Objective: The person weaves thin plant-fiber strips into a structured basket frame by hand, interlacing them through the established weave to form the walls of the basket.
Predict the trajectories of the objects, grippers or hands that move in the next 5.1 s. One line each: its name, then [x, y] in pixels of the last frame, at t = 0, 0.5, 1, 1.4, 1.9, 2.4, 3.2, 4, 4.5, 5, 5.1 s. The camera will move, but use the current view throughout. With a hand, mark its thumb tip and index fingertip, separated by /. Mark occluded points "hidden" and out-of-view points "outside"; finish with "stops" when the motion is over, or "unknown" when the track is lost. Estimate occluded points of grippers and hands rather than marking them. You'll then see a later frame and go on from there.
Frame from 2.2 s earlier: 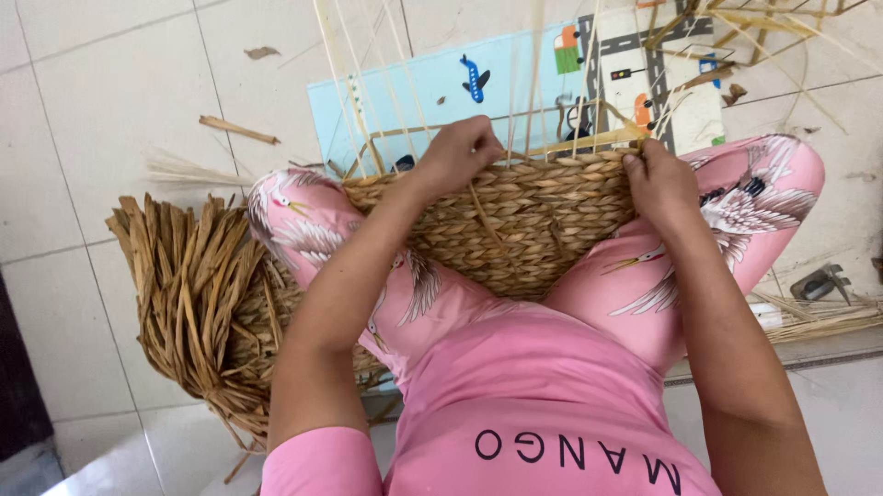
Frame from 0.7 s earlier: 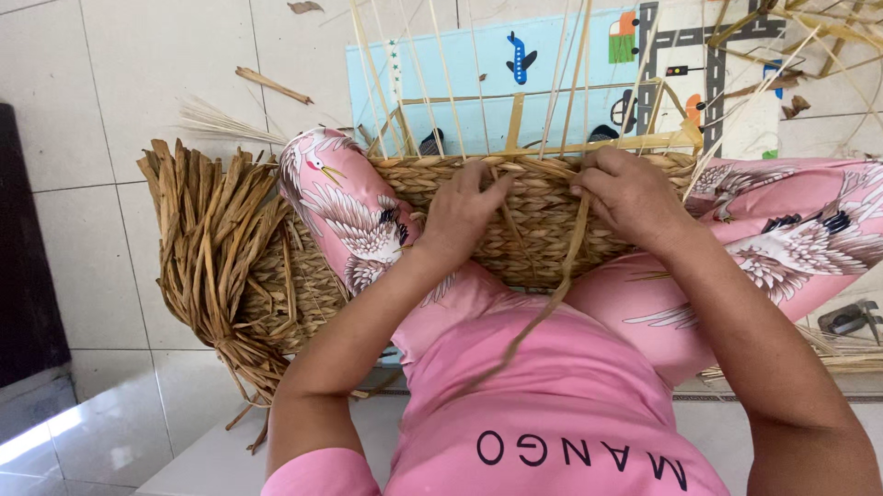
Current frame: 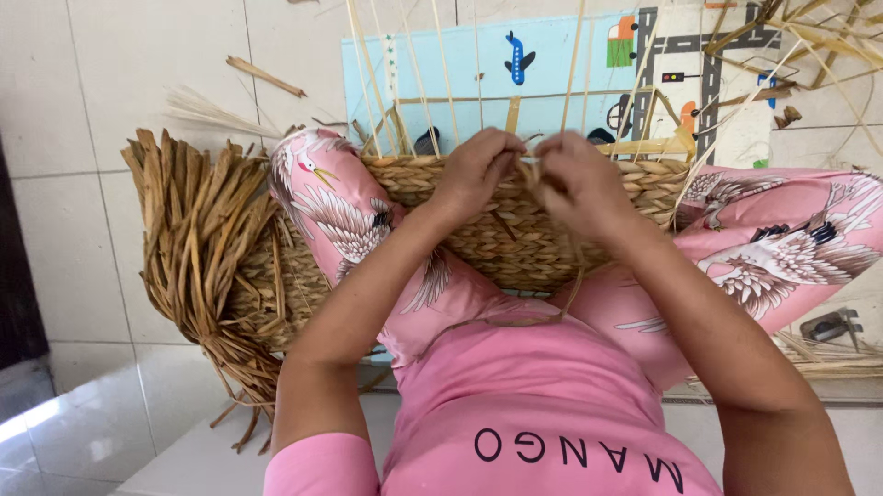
woven basket with upright stakes: [524, 200] [532, 195] [532, 198] [527, 205] [537, 204] [538, 204] [539, 208] [502, 195] [523, 175] stops
narrow dried fiber strip: [574, 255] [580, 215] [581, 223] [602, 162] [642, 162] [603, 183] [622, 212] [596, 174] [544, 220] stops
left hand: [517, 156]/[523, 146] [538, 160]/[540, 150] [555, 148]/[547, 138] [552, 162]/[555, 153] [561, 156]/[562, 147] [564, 153]/[557, 144] [571, 169]/[570, 158] [579, 153]/[579, 149] [179, 200]/[197, 211] [277, 268]/[269, 267] [269, 264]/[263, 262]
right hand: [535, 182]/[534, 162] [606, 178]/[618, 142] [592, 196]/[591, 182] [579, 164]/[574, 135] [606, 190]/[616, 148] [623, 181]/[634, 180] [601, 154]/[592, 141] [623, 167]/[638, 171] [674, 146]/[675, 145] [615, 184]/[626, 174] [619, 185]/[630, 175]

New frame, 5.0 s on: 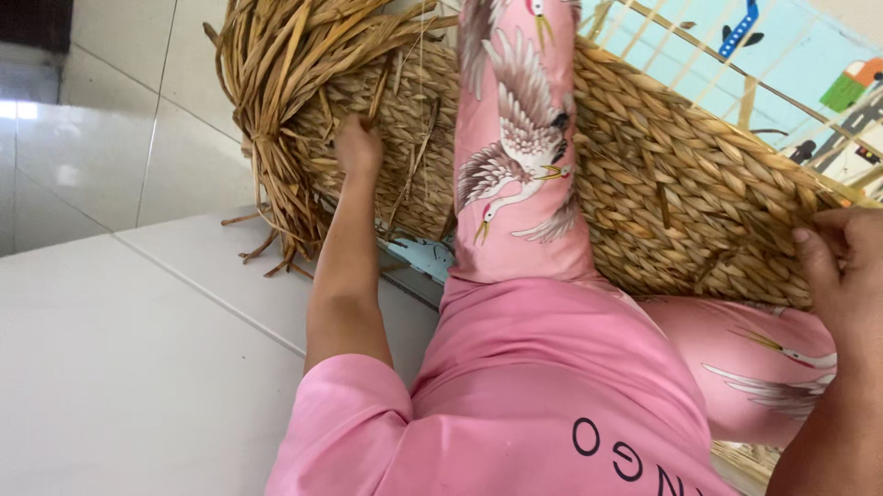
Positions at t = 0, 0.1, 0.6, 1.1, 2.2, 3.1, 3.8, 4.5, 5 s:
woven basket with upright stakes: [697, 186] [697, 181] [728, 188] [735, 161] [718, 178] stops
tied bundle of dried fiber strips: [283, 62] [283, 62] [283, 62] [283, 62] [297, 92] [144, 121] [369, 89] stops
long flat dried fiber strip: hidden hidden hidden hidden hidden hidden hidden [498, 132] [804, 228]
left hand: [372, 127]/[365, 122] [371, 118]/[365, 112] [412, 87]/[410, 70] [386, 170]/[384, 165] [323, 163]/[268, 159] [257, 157]/[230, 137] [450, 128]/[455, 119] [639, 197]/[662, 180] [710, 220]/[737, 196]
right hand: [804, 235]/[822, 231] [801, 238]/[821, 235] [827, 241]/[842, 236] [820, 228]/[823, 231] [655, 256]/[653, 240] [682, 241]/[683, 233] [676, 247]/[677, 231] [655, 239]/[662, 205] outside

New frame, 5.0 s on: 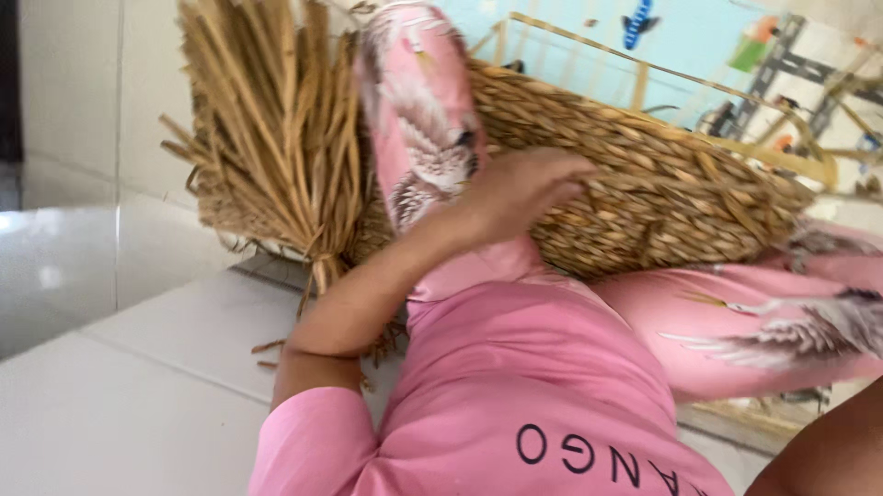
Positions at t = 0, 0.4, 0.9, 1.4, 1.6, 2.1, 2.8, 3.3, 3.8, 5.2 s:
woven basket with upright stakes: [614, 158] [614, 158] [614, 158] [608, 179] [601, 181] [594, 190] [591, 182] [585, 179] [589, 180] [593, 181]
long flat dried fiber strip: [662, 182] [807, 179] [858, 241] [847, 218] [821, 208] [806, 213] [775, 199] [743, 219] [756, 220] [842, 186]
left hand: [580, 193]/[596, 167] [632, 176]/[629, 175] [695, 198]/[676, 200] [683, 173]/[683, 163] [678, 175]/[686, 171] [689, 177]/[711, 165] [695, 168]/[709, 159] [697, 173]/[701, 167] [713, 176]/[725, 173] [711, 187]/[727, 179]
right hand: [806, 237]/[819, 224] [851, 251]/[876, 239] [707, 217]/[716, 206] [709, 179]/[720, 167] [685, 171]/[698, 166] [715, 214]/[737, 206] [717, 207]/[735, 190] [771, 211]/[783, 214] [792, 215]/[799, 218] [745, 213]/[747, 187]

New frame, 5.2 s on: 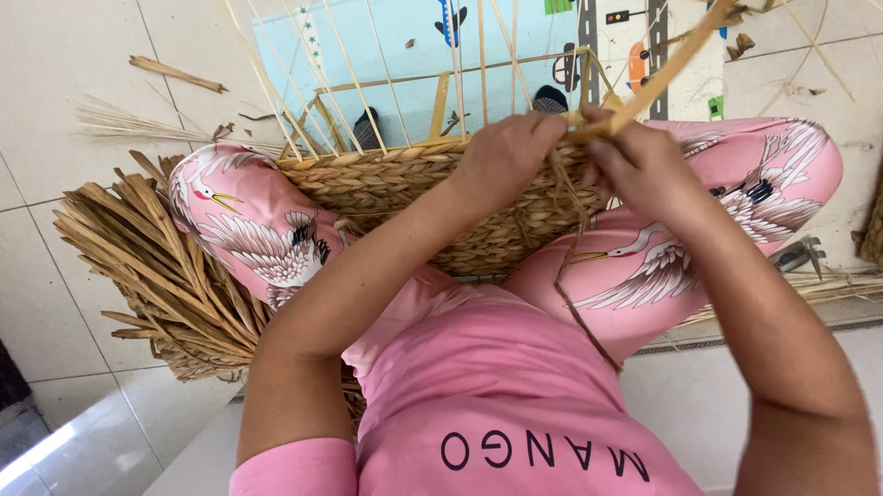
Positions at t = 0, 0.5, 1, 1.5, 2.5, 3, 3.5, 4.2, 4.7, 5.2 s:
long flat dried fiber strip: [655, 85] [598, 118] [605, 138] [648, 115] [644, 108] [622, 140] [643, 121] [611, 163] [661, 121] [663, 66]
left hand: [545, 143]/[551, 130] [555, 136]/[557, 125] [564, 124]/[558, 124] [578, 117]/[579, 115] [573, 130]/[575, 122] [568, 139]/[580, 124] [577, 139]/[583, 128] [582, 126]/[583, 115] [589, 133]/[588, 127] [590, 125]/[587, 112]
right hand: [590, 149]/[583, 121] [636, 167]/[606, 178] [610, 142]/[620, 138] [605, 179]/[615, 166] [627, 139]/[628, 129] [624, 139]/[599, 132] [636, 131]/[731, 63] [623, 146]/[636, 122] [674, 115]/[686, 100] [583, 177]/[592, 167]

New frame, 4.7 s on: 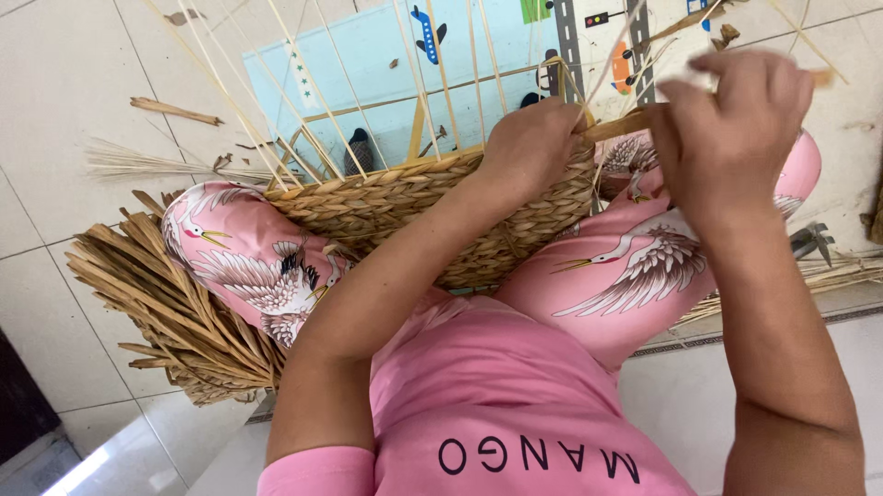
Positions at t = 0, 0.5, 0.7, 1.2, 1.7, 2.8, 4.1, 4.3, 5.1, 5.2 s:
long flat dried fiber strip: [642, 121] [640, 65] [671, 88] [672, 118] [722, 156] [643, 108] [610, 118] [636, 110] [611, 103] [610, 103]
left hand: [573, 136]/[572, 130] [573, 129]/[569, 116] [574, 126]/[582, 110] [574, 131]/[585, 118] [568, 146]/[572, 131] [563, 126]/[572, 103] [547, 138]/[566, 113] [546, 136]/[565, 111] [558, 127]/[564, 110] [562, 127]/[565, 108]
right hand: [652, 116]/[660, 102] [572, 180]/[580, 170] [591, 164]/[603, 146] [590, 186]/[593, 172] [594, 142]/[594, 139] [591, 137]/[587, 127] [658, 81]/[641, 79] [708, 62]/[696, 53] [573, 176]/[597, 150] [587, 155]/[599, 148]

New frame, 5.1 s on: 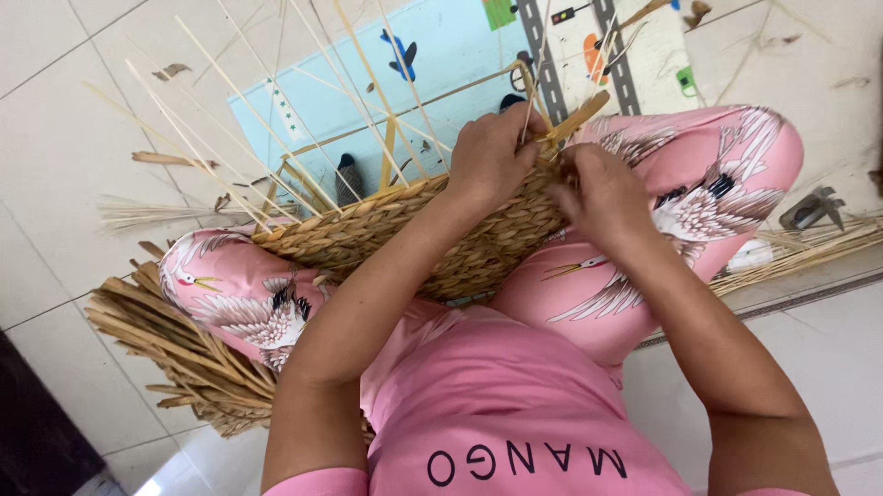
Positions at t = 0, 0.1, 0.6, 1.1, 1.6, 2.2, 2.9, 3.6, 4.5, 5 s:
long flat dried fiber strip: [577, 118] [576, 119] [554, 130] [542, 132] [549, 129] [531, 132] [499, 138] [547, 184] [560, 85] [540, 119]
left hand: [528, 148]/[532, 131] [532, 147]/[532, 129] [523, 123]/[536, 112] [528, 139]/[528, 141] [533, 130]/[528, 133] [473, 141]/[474, 132] [461, 149]/[412, 170] [526, 166]/[533, 145] [526, 120]/[509, 95] [534, 133]/[531, 136]
right hand: [551, 192]/[572, 164] [561, 171]/[572, 162] [577, 130]/[568, 127] [549, 131]/[553, 114] [553, 131]/[574, 108] [568, 121]/[549, 106] [562, 133]/[556, 117] [558, 211]/[552, 196] [566, 118]/[558, 116] [566, 138]/[559, 120]

